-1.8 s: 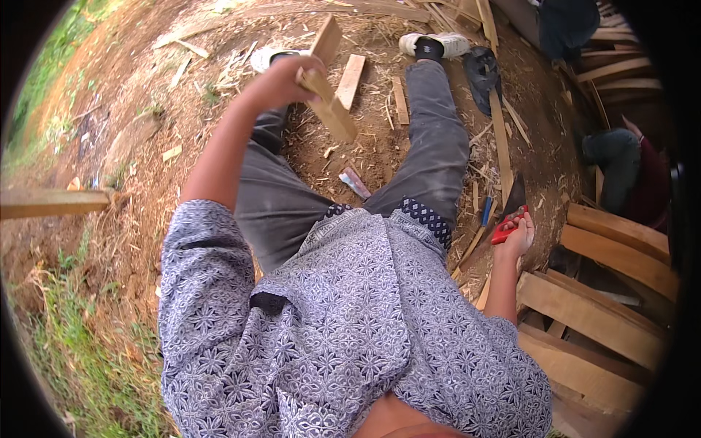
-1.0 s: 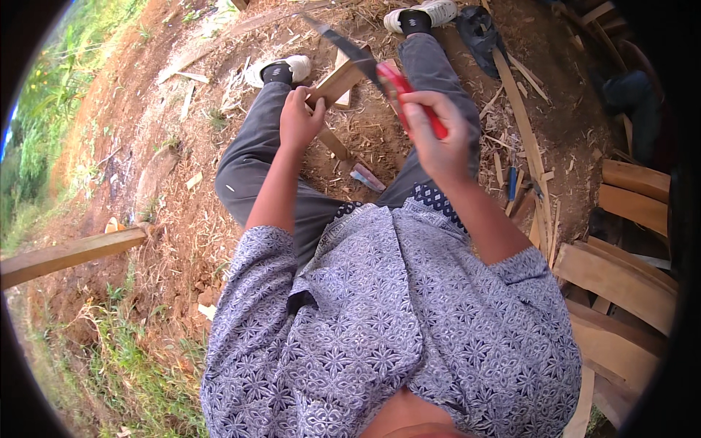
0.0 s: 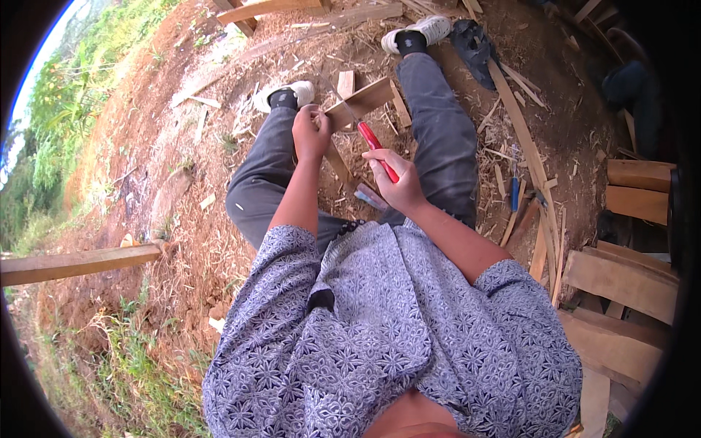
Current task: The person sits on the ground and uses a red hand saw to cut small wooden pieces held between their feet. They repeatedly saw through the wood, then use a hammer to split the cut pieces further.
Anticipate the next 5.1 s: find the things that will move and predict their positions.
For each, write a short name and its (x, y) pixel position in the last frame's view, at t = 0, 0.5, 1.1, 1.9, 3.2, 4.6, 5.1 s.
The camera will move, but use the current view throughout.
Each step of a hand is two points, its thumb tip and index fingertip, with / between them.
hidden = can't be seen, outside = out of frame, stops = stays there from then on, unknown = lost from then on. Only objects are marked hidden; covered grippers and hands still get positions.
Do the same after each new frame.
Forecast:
hand saw with red handle: (359, 122) (355, 116) (365, 110) (359, 102) (369, 140) (358, 134) (345, 112)
wooden bar with joined cross slats: (336, 125) (330, 140) (339, 115) (335, 109) (323, 134) (329, 137) (329, 137)
left hand: (323, 113)/(317, 107) (341, 161)/(314, 155) (351, 133)/(329, 130) (350, 127)/(326, 117) (302, 94)/(302, 110) (306, 94)/(306, 108) (307, 94)/(307, 107)
right hand: (374, 162)/(368, 155) (368, 145)/(364, 140) (383, 147)/(378, 126) (372, 129)/(370, 110) (393, 182)/(394, 156) (384, 172)/(382, 146) (364, 134)/(363, 116)

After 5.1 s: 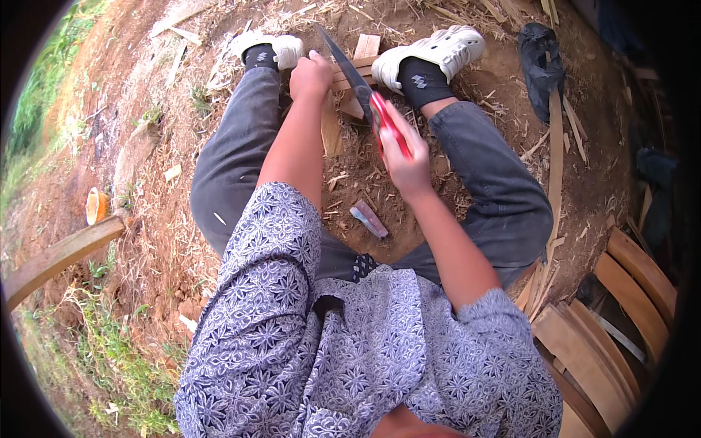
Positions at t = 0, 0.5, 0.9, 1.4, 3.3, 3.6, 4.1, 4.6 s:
hand saw with red handle: (367, 95) (388, 123) (369, 90) (384, 118) (368, 87) (362, 82) (349, 61) (356, 70)
wooden bar with joined cross slats: (331, 107) (329, 105) (331, 108) (332, 108) hidden (332, 114) (334, 115) (339, 121)
right hand: (385, 131)/(388, 106) (417, 176)/(416, 152) (387, 122)/(388, 100) (406, 165)/(407, 137) (392, 118)/(392, 96) (383, 119)/(386, 96) (365, 75)/(364, 56) (376, 104)/(377, 82)

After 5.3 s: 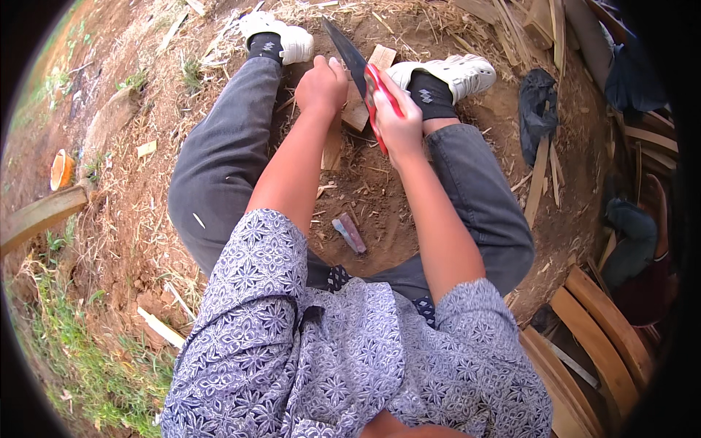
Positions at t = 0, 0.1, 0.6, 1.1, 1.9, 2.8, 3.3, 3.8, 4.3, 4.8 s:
hand saw with red handle: (360, 72) (372, 96) (365, 69) (363, 66) (377, 101) (400, 152) (384, 127) (372, 97) (365, 85) (383, 122)
right hand: (379, 98)/(382, 79) (395, 128)/(396, 107) (382, 90)/(382, 75) (384, 93)/(383, 77) (391, 141)/(391, 117) (422, 190)/(418, 166) (404, 163)/(402, 139) (389, 126)/(386, 107) (383, 110)/(381, 92) (399, 160)/(398, 138)

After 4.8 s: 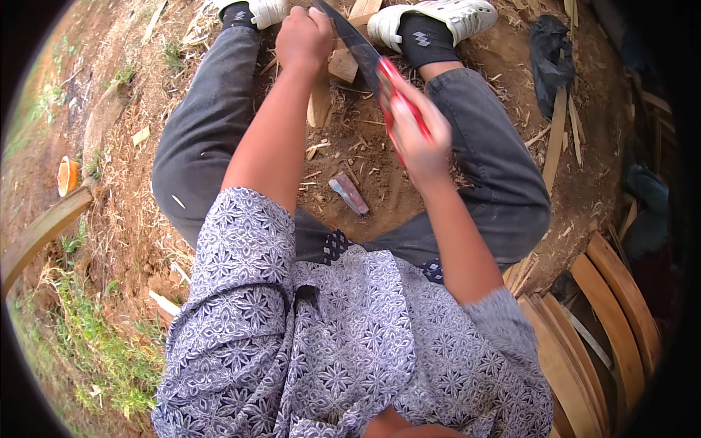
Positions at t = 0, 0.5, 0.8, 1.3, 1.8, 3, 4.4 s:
hand saw with red handle: (373, 68) (400, 107) (367, 46) (365, 48) (394, 109) (417, 138) (398, 166)
wooden bar with joined cross slats: (321, 90) (314, 86) (316, 84) (318, 85) (313, 86) (296, 87) (283, 121)
left hand: (311, 9)/(301, 20) (309, 10)/(299, 21) (312, 10)/(302, 21) (314, 13)/(302, 22) (309, 13)/(299, 24) (278, 26)/(276, 40) (281, 135)/(266, 70)
right hand: (397, 108)/(393, 84) (423, 150)/(417, 127) (390, 81)/(382, 66) (389, 90)/(382, 74) (419, 155)/(410, 135) (455, 206)/(445, 186) (418, 217)/(408, 202)

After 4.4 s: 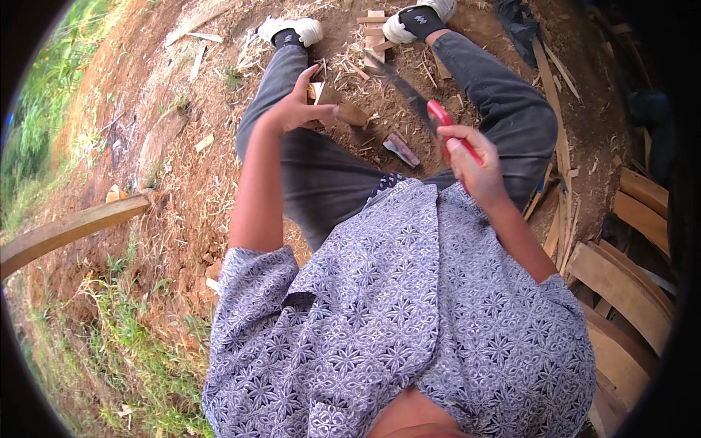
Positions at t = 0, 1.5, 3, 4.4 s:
hand saw with red handle: (424, 107) (585, 138) (562, 225) (394, 88)
wooden bar with joined cross slats: (333, 106) (331, 108) (356, 107) (332, 73)
left hand: (333, 112)/(314, 72) (317, 113)/(318, 69) (380, 88)/(365, 61) (318, 44)/(301, 46)
right hand: (451, 145)/(440, 136) (592, 139)/(586, 131) (547, 221)/(547, 213) (420, 120)/(414, 113)

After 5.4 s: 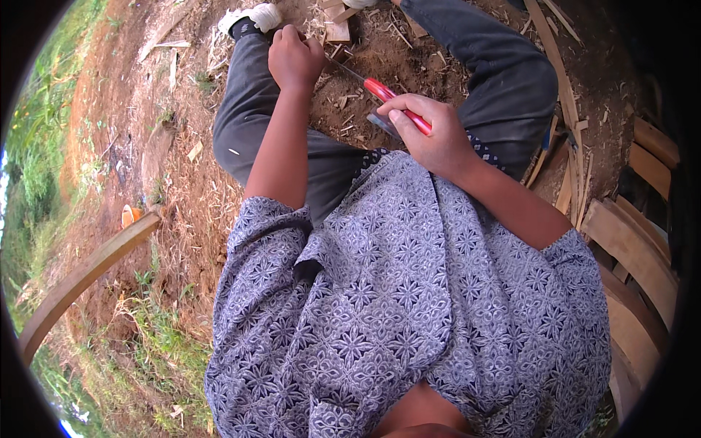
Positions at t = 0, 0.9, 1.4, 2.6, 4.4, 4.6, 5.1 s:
hand saw with red handle: (364, 82) (409, 36) (418, 24) outside outside (305, 1) (319, 1)
wooden bar with joined cross slats: (311, 48) (301, 43) (341, 25) (360, 21) (316, 18) (316, 18) (325, 12)
left hand: (307, 37)/(299, 41) (274, 53)/(285, 54) (346, 36)/(367, 47) (380, 42)/(381, 49) (280, 4)/(296, 16) (281, 4)/(297, 16) outside/(303, 8)
right hand: (396, 112)/(385, 109) (454, 61)/(439, 55) (468, 57)/(454, 47) (442, 23)/(426, 17) (335, 21)/(324, 19) (333, 28)/(322, 26) (347, 30)/(337, 28)

